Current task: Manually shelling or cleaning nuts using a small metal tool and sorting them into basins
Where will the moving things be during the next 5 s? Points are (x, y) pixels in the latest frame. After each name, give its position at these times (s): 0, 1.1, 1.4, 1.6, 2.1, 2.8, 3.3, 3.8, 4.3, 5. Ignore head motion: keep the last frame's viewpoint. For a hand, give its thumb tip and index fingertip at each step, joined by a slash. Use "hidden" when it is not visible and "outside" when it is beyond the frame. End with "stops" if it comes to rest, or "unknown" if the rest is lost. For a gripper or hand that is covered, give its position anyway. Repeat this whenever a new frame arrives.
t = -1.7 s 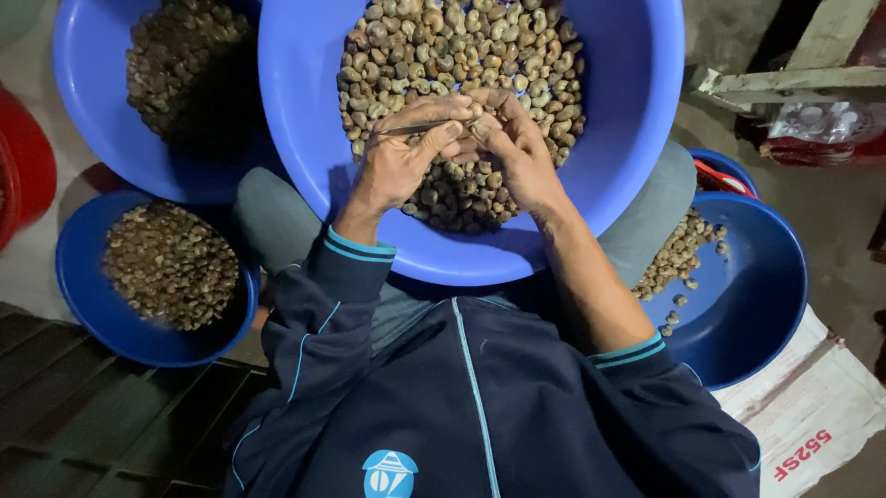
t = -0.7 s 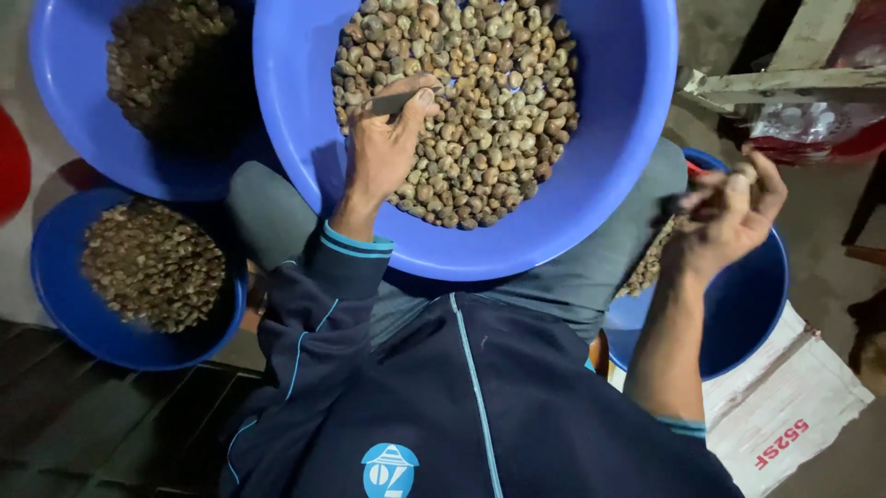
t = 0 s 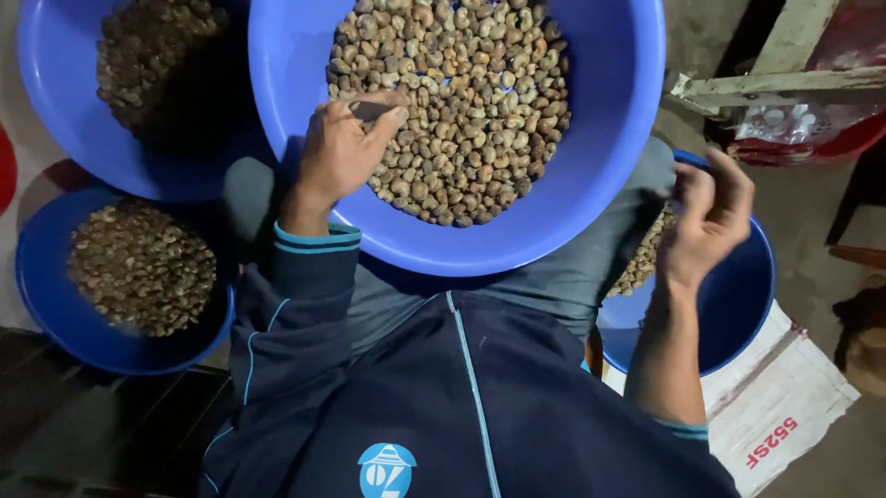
small metal knife: (371, 111) (388, 117) (401, 118) (394, 122) (396, 123) (383, 117) (385, 118) (386, 119) (404, 134) (394, 129)
cashew nut: hidden (443, 111) (450, 108) (450, 108) (453, 111) (451, 112) (451, 109) (452, 107) (451, 114) (462, 110)
left hand: (400, 113)/(404, 101) (425, 104)/(435, 94) (430, 104)/(442, 90) (437, 113)/(449, 101) (439, 115)/(451, 103) (430, 112)/(441, 102) (429, 107)/(440, 98) (432, 108)/(446, 100) (445, 117)/(455, 103) (444, 118)/(455, 106)
right hand: (699, 174)/(713, 152) (461, 121)/(450, 98) (454, 119)/(451, 87) (453, 117)/(453, 87) (446, 121)/(452, 90) (449, 125)/(458, 96) (455, 122)/(450, 95) (460, 121)/(454, 91) (455, 125)/(460, 100) (460, 121)/(455, 101)

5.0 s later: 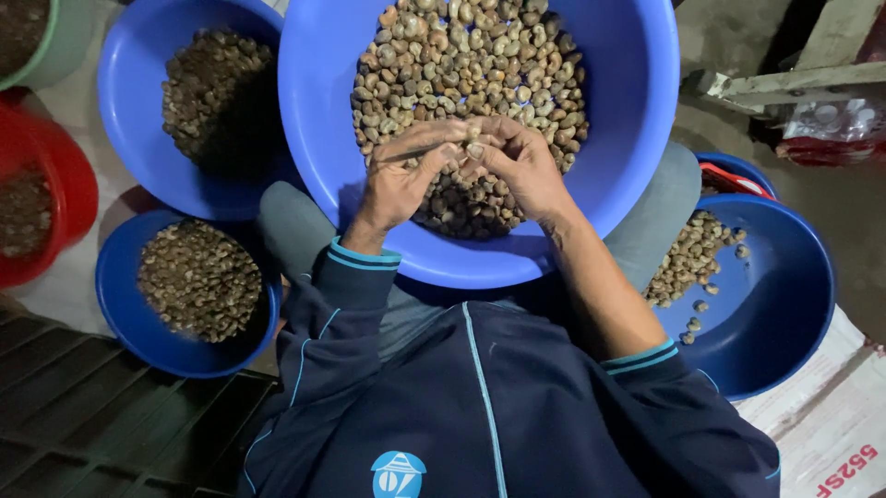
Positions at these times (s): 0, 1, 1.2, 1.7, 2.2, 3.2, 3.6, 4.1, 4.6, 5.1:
small metal knife: (407, 156) (397, 141) (401, 143) (408, 149) (402, 154) (398, 159) (403, 158) (409, 160) (409, 163) (415, 168)
left hand: (454, 144)/(465, 132) (429, 136)/(432, 120) (432, 141)/(436, 122) (429, 137)/(440, 130) (436, 143)/(449, 133) (439, 149)/(449, 137) (440, 148)/(450, 136) (448, 150)/(458, 143) stops
right hand: (471, 145)/(468, 126) (726, 228)/(745, 213) (664, 176)/(674, 145) (505, 163)/(509, 154) (473, 140)/(467, 121) (474, 161)/(468, 126) (464, 163)/(462, 127) (462, 163)/(464, 134) (468, 160)/(471, 131) (466, 157)/(468, 126)

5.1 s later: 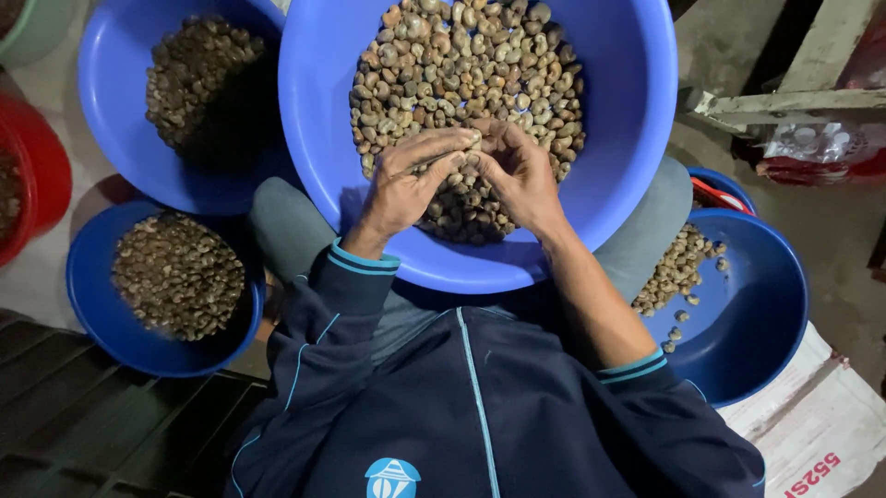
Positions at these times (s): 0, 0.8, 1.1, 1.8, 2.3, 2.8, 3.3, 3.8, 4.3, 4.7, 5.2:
small metal knife: (424, 165) (412, 159) (411, 160) (407, 154) (410, 141) (414, 144) (416, 148) (413, 148) (408, 152) (410, 156) (405, 159)
cashew nut: (472, 151) (480, 144) (480, 142) (478, 144) (755, 196) hidden hidden hidden hidden hidden hidden
cashew nut: hidden hidden hidden hidden hidden hidden hidden (473, 173) (473, 141) stops
left hand: (461, 152)/(472, 138) (456, 150)/(468, 133) (460, 155)/(470, 139) (456, 148)/(465, 137) (446, 138)/(452, 125) (444, 144)/(450, 131) (442, 146)/(445, 136) (444, 144)/(457, 141) stops
right hand: (473, 156)/(477, 125) (483, 151)/(469, 122) (481, 151)/(466, 120) (484, 156)/(473, 128) (746, 204)/(769, 188) (722, 261)/(752, 258) (504, 195)/(510, 165) (472, 175)/(469, 167) (483, 143)/(473, 129) (475, 151)/(471, 130) (480, 152)/(474, 127)

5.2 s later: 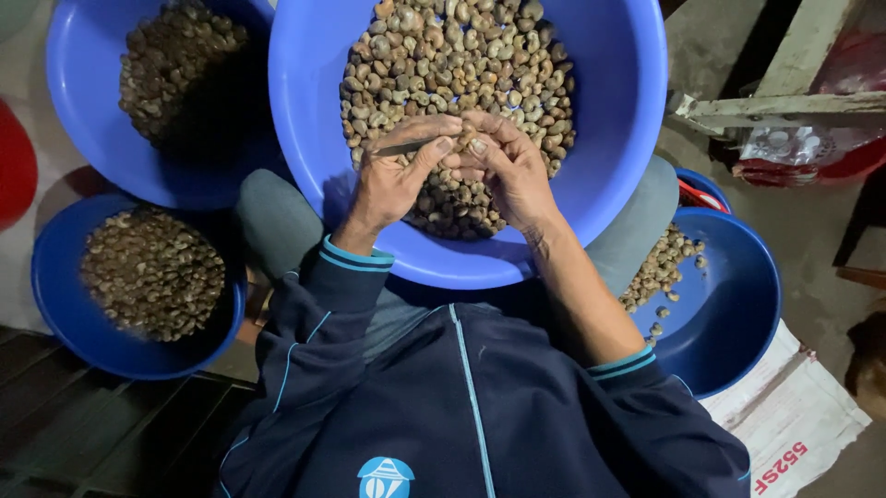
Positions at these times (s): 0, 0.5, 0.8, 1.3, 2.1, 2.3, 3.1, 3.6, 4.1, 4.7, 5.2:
small metal knife: (401, 148) (398, 146) (400, 147) (404, 148) (408, 147) (410, 148) (420, 144) (436, 140) (382, 88) (339, 71) (379, 95)
cashew nut: (467, 137) (464, 139) (463, 140) (472, 136) (465, 142) (466, 143) (737, 195) hidden hidden hidden hidden
left hand: (445, 138)/(454, 126) (439, 135)/(452, 120) (439, 137)/(454, 121) (444, 140)/(458, 127) (447, 144)/(460, 131) (449, 142)/(461, 130) (455, 138)/(460, 123) (475, 135)/(479, 120) (421, 78)/(430, 61) (376, 54)/(379, 30) (409, 96)/(416, 74)
right hand: (476, 143)/(469, 118) (475, 146)/(469, 122) (476, 144)/(468, 122) (483, 142)/(472, 121) (462, 151)/(476, 127) (462, 150)/(473, 124) (726, 202)/(749, 193) (730, 260)/(744, 252) (538, 163)/(536, 136) (379, 121)/(367, 74) (468, 162)/(452, 128)

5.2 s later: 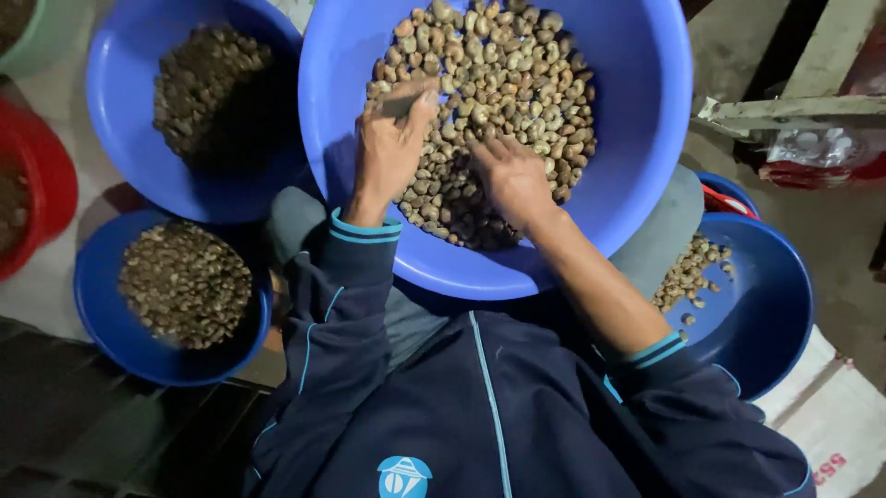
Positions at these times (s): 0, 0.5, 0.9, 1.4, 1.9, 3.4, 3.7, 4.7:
small metal knife: (399, 105) (429, 151) (424, 155) (416, 155) (411, 161) stops
cashew nut: hidden (486, 127) (481, 129) (473, 133) (469, 143) (465, 141) (467, 142) (471, 146)
left hand: (428, 105)/(435, 83) (468, 137)/(482, 120) (462, 142)/(474, 127) (456, 143)/(466, 130) (452, 148)/(461, 137) (443, 148)/(453, 133) (445, 148)/(457, 135) (452, 151)/(463, 132)
right hand: (489, 169)/(473, 136) (480, 135)/(483, 139) (487, 135)/(486, 113) (475, 146)/(476, 119) (477, 152)/(468, 131) (475, 144)/(469, 127) (475, 145)/(472, 131) (475, 145)/(464, 134)

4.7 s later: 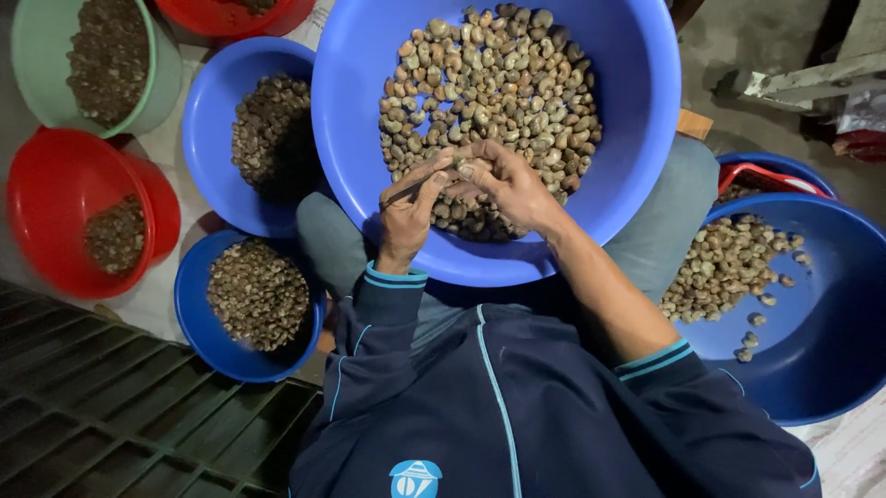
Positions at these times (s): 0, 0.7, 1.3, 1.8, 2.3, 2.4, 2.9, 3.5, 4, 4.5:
small metal knife: (407, 191) (396, 169) (414, 170) (409, 171) (396, 174) stops
cashew nut: (464, 166) (754, 183) hidden hidden hidden hidden hidden hidden hidden hidden
left hand: (442, 174)/(451, 155) (431, 159)/(437, 143) (437, 169)/(442, 156) (429, 163)/(432, 151) (418, 160)/(434, 149) (420, 160)/(434, 150) (419, 166)/(435, 155) (428, 168)/(443, 157) stops
right hand: (465, 166)/(458, 155) (734, 193)/(753, 181) (779, 244)/(817, 233) (509, 210)/(509, 167) (475, 169)/(476, 152) (472, 163)/(473, 149) (451, 171)/(458, 142) (446, 178)/(456, 152) stops

